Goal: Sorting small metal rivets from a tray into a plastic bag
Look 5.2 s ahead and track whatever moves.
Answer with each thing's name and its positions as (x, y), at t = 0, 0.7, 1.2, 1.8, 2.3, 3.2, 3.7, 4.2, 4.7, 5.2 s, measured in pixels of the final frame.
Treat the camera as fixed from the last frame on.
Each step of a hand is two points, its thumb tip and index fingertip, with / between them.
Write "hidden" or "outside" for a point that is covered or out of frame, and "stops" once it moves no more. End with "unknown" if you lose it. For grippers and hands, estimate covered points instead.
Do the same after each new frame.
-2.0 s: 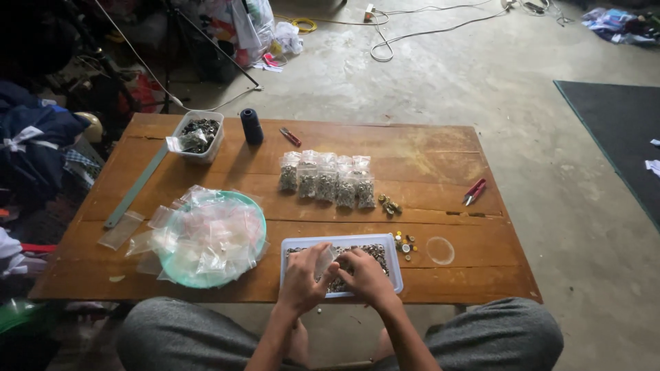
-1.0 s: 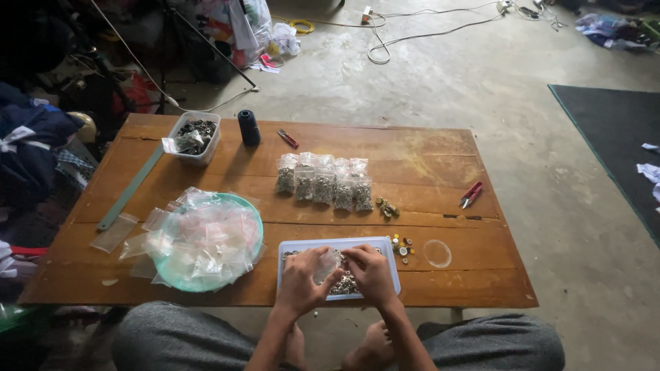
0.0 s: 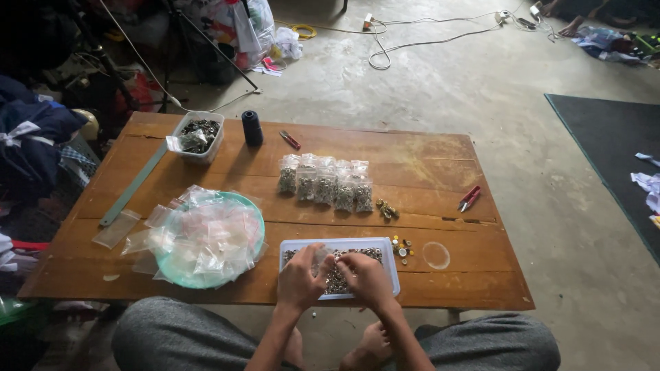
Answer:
small clear plastic zip bag: (321, 262) (322, 263) (328, 264) (330, 265) (331, 267) (331, 270) (332, 269) (332, 271) (332, 271) (320, 260)
left hand: (331, 257)/(324, 248) (335, 262)/(324, 251) (341, 270)/(331, 250) (342, 275)/(333, 251) (344, 279)/(335, 255) (344, 279)/(334, 258) (346, 277)/(335, 259) (348, 280)/(336, 264) (348, 277)/(335, 261) (335, 261)/(322, 243)
right hand: (338, 265)/(337, 261) (334, 286)/(332, 286) (342, 265)/(340, 260) (343, 263)/(341, 259) (344, 260)/(345, 252) (343, 262)/(342, 257) (342, 261)/(349, 262) (340, 261)/(339, 258) (343, 263)/(339, 261) (333, 272)/(332, 270)

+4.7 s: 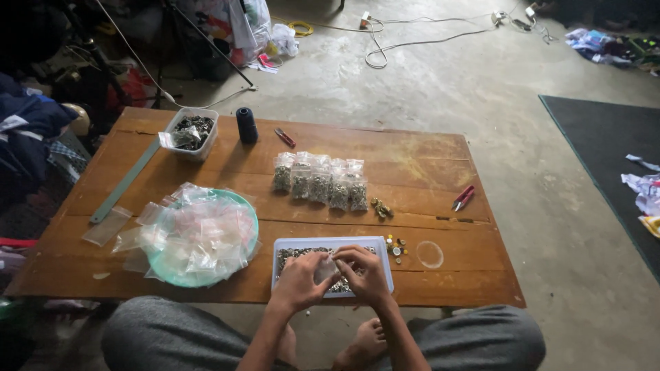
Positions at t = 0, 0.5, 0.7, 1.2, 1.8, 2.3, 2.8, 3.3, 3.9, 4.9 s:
small clear plastic zip bag: (326, 269) (314, 259) (314, 258) (317, 260) (326, 263) (325, 263) (323, 258) (314, 257) (324, 262) (315, 259)
left hand: (342, 276)/(329, 260) (329, 260)/(316, 242) (328, 261)/(319, 242) (332, 263)/(320, 243) (338, 270)/(329, 251) (336, 268)/(327, 252) (335, 262)/(325, 244) (330, 256)/(317, 238) (342, 267)/(329, 250) (330, 258)/(314, 244)
right hand: (337, 262)/(333, 260) (327, 271)/(327, 269) (327, 279)/(321, 277) (334, 270)/(331, 272) (339, 256)/(341, 244) (339, 256)/(338, 246) (342, 252)/(338, 247) (321, 275)/(324, 273) (334, 257)/(334, 252) (326, 276)/(326, 272)

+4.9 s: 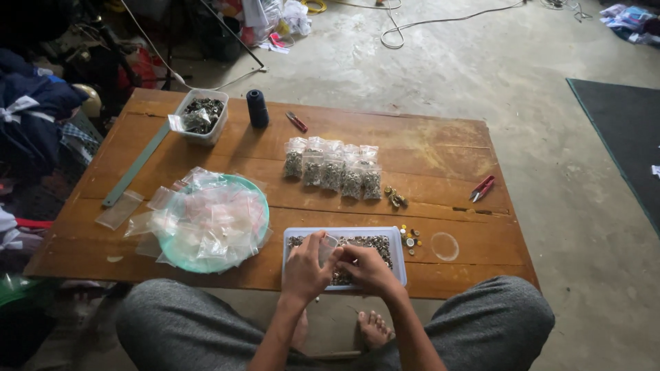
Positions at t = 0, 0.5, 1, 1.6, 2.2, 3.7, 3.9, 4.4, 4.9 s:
left hand: (343, 250)/(326, 234) (347, 254)/(333, 237) (346, 256)/(336, 241) (348, 263)/(339, 245) (343, 257)/(333, 244) (341, 248)/(325, 236) (341, 248)/(326, 236) (346, 253)/(333, 239) (343, 251)/(334, 239)
right hand: (338, 268)/(338, 264) (350, 247)/(350, 238) (349, 247)/(351, 242) (349, 244)/(347, 244) (350, 243)/(348, 240) (362, 248)/(353, 242) (358, 248)/(347, 242) (351, 242)/(351, 237) (350, 241)/(346, 240)

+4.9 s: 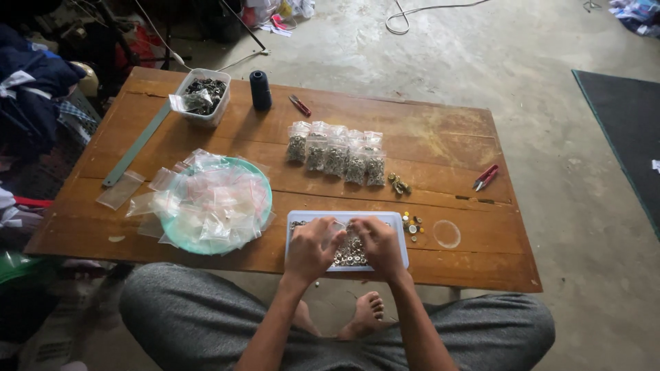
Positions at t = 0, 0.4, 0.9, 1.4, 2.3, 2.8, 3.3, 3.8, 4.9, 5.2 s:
small clear plastic zip bag: (332, 235) (318, 235) (316, 232) (309, 231) (314, 234) (316, 232) (322, 235) (321, 235) (330, 237) (333, 237)
left hand: (347, 234)/(337, 223) (330, 233)/(317, 223) (331, 230)/(317, 220) (321, 224)/(308, 215) (327, 231)/(318, 222) (326, 229)/(321, 216) (333, 235)/(330, 220) (341, 235)/(331, 219) (349, 242)/(334, 222) (347, 246)/(336, 227)
right hand: (353, 225)/(349, 224) (308, 245)/(311, 245) (348, 253)/(352, 253) (298, 250)/(291, 243) (306, 258)/(316, 257) (319, 245)/(310, 230) (312, 240)/(323, 243) (359, 247)/(355, 243) (367, 241)/(364, 237) (371, 235)/(370, 227)

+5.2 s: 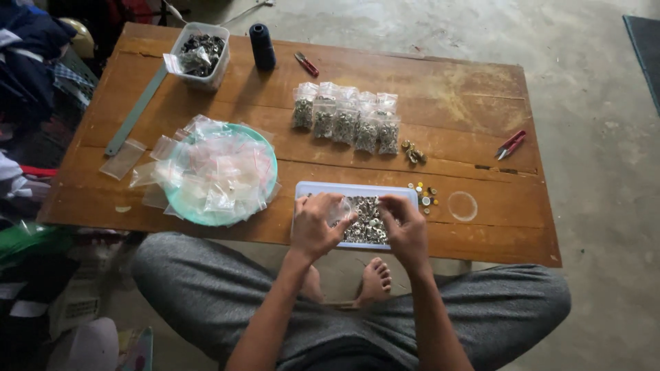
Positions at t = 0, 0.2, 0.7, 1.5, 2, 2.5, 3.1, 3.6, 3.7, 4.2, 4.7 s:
left hand: (355, 221)/(344, 201) (355, 224)/(346, 202) (357, 226)/(350, 201) (357, 225)/(349, 206) (358, 232)/(346, 204) stops
right hand: (381, 210)/(379, 202) (360, 208)/(359, 199) (352, 222)/(355, 223) (347, 224)/(343, 218) (365, 218)/(365, 207) (362, 224)/(360, 222) (375, 212)/(373, 208) (373, 216)/(376, 211) (373, 215)/(378, 207) (361, 215)/(359, 208) (367, 212)/(362, 208)

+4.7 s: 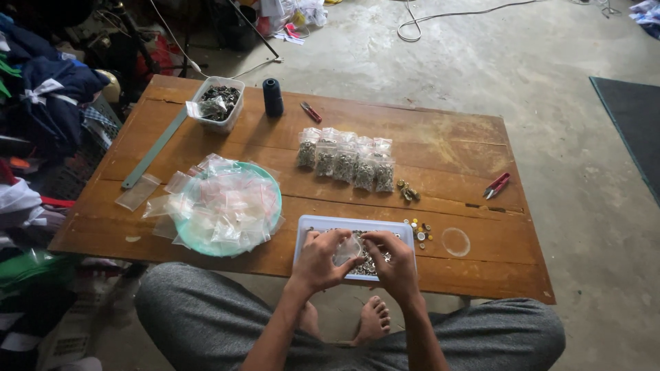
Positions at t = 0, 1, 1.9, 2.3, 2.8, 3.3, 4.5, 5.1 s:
right hand: (367, 242)/(362, 238) (364, 254)/(359, 249) (366, 246)/(363, 241) (361, 253)/(359, 243) (363, 249)/(363, 242) (360, 250)/(362, 240) (352, 247)/(351, 244) (352, 246)/(353, 242)

